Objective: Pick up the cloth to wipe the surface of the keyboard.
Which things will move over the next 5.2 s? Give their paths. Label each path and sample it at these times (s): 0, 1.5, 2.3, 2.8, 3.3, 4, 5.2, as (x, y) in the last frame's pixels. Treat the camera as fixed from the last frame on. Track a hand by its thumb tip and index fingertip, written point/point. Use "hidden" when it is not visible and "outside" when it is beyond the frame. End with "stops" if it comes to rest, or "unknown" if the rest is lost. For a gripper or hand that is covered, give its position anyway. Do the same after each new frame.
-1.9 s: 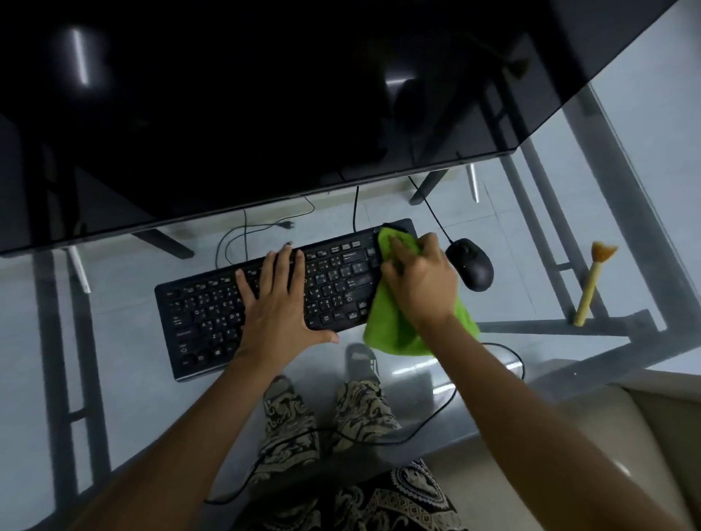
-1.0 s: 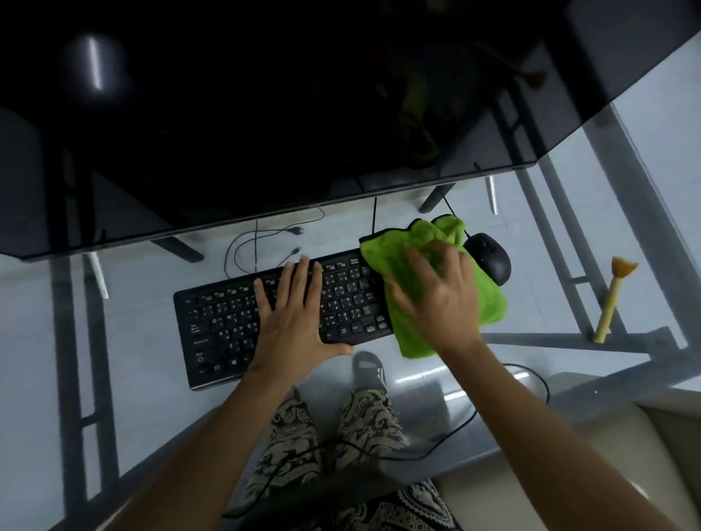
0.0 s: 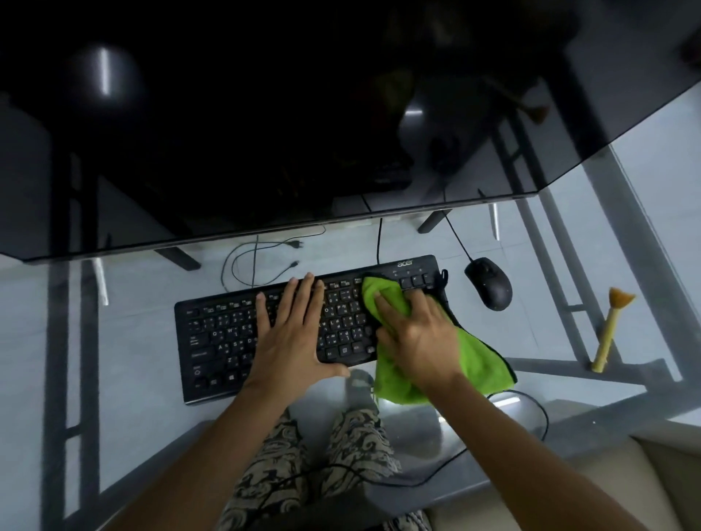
green cloth: (433, 345) (426, 319) (423, 347) (446, 330) (435, 331) (337, 363) (281, 342)
black keyboard: (312, 326) (304, 328) (298, 323) (301, 323) (311, 317) (319, 316) (318, 312)
left hand: (353, 371)/(317, 280) (297, 382)/(331, 343) (301, 376)/(327, 339) (298, 373)/(328, 339) (265, 368)/(207, 322) (244, 381)/(176, 331) (239, 375)/(180, 325)
right hand: (381, 326)/(381, 298) (430, 270)/(442, 256) (369, 347)/(356, 326) (403, 330)/(389, 315) (390, 333)/(378, 319) (274, 378)/(261, 358) (222, 334)/(218, 297)

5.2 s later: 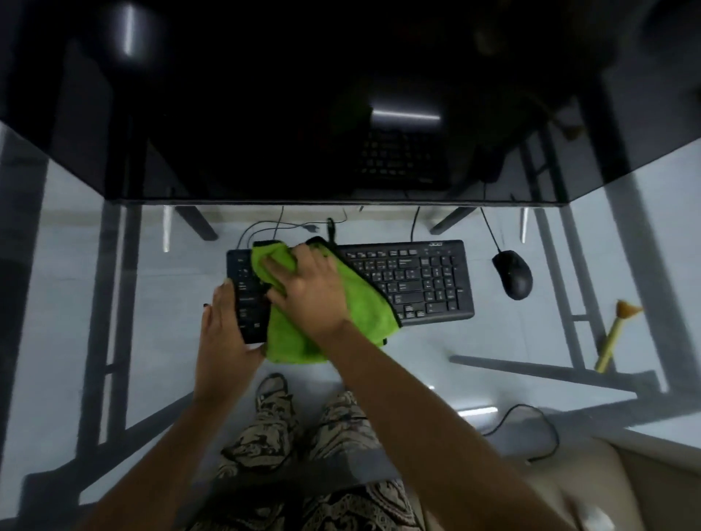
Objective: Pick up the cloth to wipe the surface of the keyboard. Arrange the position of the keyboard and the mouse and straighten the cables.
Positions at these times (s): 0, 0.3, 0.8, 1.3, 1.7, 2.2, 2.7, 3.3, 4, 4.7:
green cloth: (324, 307) (453, 302) (425, 312) (444, 312) (475, 360) (493, 344) (531, 318) (567, 333) (581, 337) (581, 337)
black keyboard: (353, 287) (354, 289) (352, 287) (350, 288) (348, 290) (351, 288) (368, 292) (368, 292) (379, 290) (358, 268)
thin black cable: (267, 226) (267, 226) (267, 226) (267, 226) (267, 226) (267, 226) (267, 226) (267, 226) (313, 227) (276, 264)
left hand: (281, 331)/(234, 278) (293, 335)/(237, 278) (292, 334)/(235, 278) (293, 336)/(238, 276) (295, 337)/(245, 277) (325, 320)/(262, 266) (580, 294)/(546, 273) (587, 316)/(570, 291) (363, 226)/(364, 223) (276, 305)/(240, 288)
right hand: (272, 291)/(272, 257) (444, 267)/(452, 247) (424, 270)/(437, 257) (420, 287)/(428, 258) (463, 326)/(464, 305) (497, 311)/(487, 293) (565, 267)/(549, 250) (636, 319)/(626, 302) (479, 288)/(502, 247) (438, 309)/(463, 273)

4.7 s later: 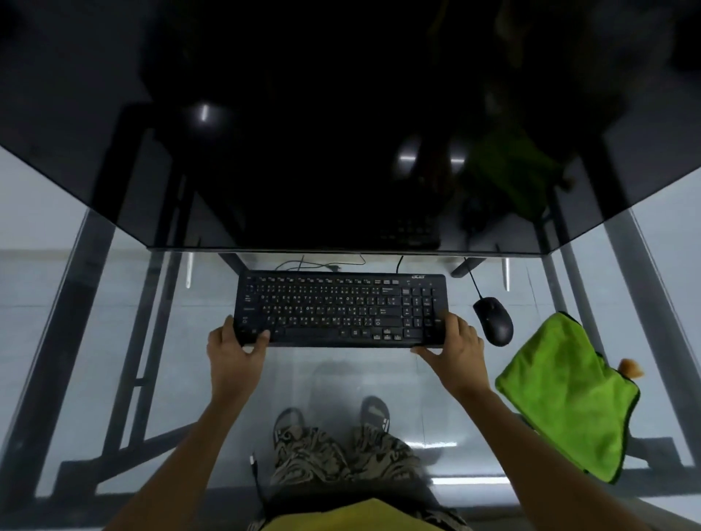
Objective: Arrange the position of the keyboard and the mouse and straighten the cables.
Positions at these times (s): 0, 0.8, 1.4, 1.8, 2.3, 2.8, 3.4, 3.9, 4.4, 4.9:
black keyboard: (342, 309) (340, 269) stops
black mouse: (493, 321) (493, 321) (493, 319) (471, 281) (466, 269) stops
black USB cable: (259, 487) (259, 487) (259, 487) (259, 487) (259, 487) (259, 487) (280, 478) (343, 409) (379, 373) (345, 349)
left hand: (266, 336)/(239, 321) (268, 290)/(243, 270) (399, 334)/(392, 307) (402, 329)/(391, 306) (395, 334)/(389, 307) (286, 348)/(267, 361) (270, 447)/(254, 467) (270, 346)/(277, 348) (317, 316)/(327, 327) (283, 245)/(297, 246)
right hand: (414, 350)/(440, 318) (408, 291)/(436, 275) (486, 334)/(511, 317) (460, 291)/(486, 279) (453, 275)/(485, 270) (399, 321)/(422, 310) (308, 390)/(323, 364) (309, 364)/(304, 374) (330, 313)/(330, 317) (325, 337)/(318, 350)

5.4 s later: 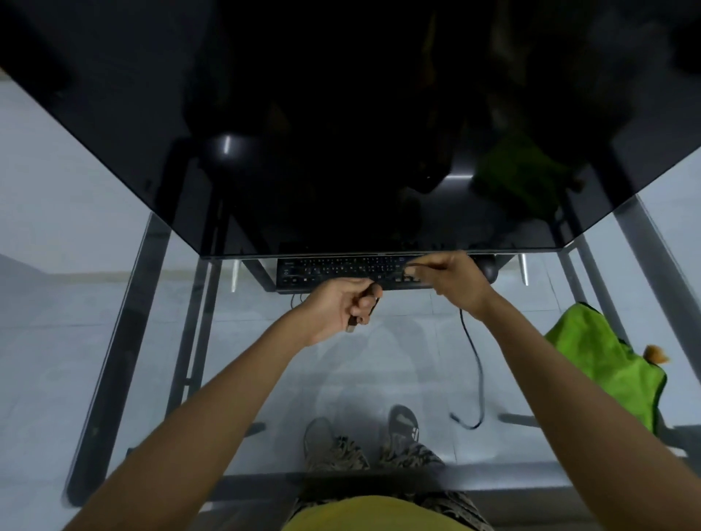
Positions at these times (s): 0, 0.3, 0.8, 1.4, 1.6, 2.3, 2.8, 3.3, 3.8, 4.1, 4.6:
black USB cable: (411, 279) (380, 257) (380, 255) (348, 238) (339, 239) (349, 255) (322, 234) (305, 218) (351, 251) (443, 286) (470, 306)
left hand: (372, 286)/(383, 295) (369, 230)/(382, 228) (357, 254)/(361, 268) (345, 188)/(356, 203) (337, 213)/(341, 231) (345, 232)/(337, 256) (316, 205)/(312, 234) (286, 191)/(299, 226) (345, 224)/(345, 256) (437, 278)/(440, 277) (461, 300)/(453, 300)
right hand: (408, 270)/(404, 270) (371, 284)/(376, 303) (406, 258)/(401, 261) (343, 266)/(335, 269) (355, 264)/(340, 256) (367, 227)/(360, 215) (337, 248)/(323, 240) (321, 219)/(315, 211) (351, 261)/(359, 245) (456, 287)/(461, 284) (476, 305)/(479, 304)

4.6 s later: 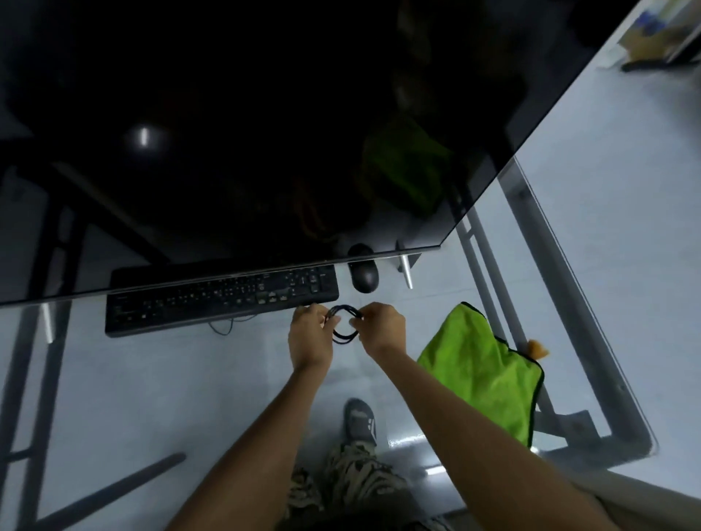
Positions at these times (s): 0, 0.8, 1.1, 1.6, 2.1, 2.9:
green cloth: (484, 370) (484, 370) (479, 389) (475, 358) hidden outside
small yellow brush: (536, 350) (536, 359) (536, 363) (556, 346) outside outside
left hand: (336, 316)/(328, 317) (458, 324)/(432, 311) (467, 358)/(444, 343) (503, 338)/(508, 331) unknown
right hand: (352, 321)/(358, 318) (538, 327)/(533, 330) (537, 354)/(537, 378) (563, 338)/(545, 350) outside outside

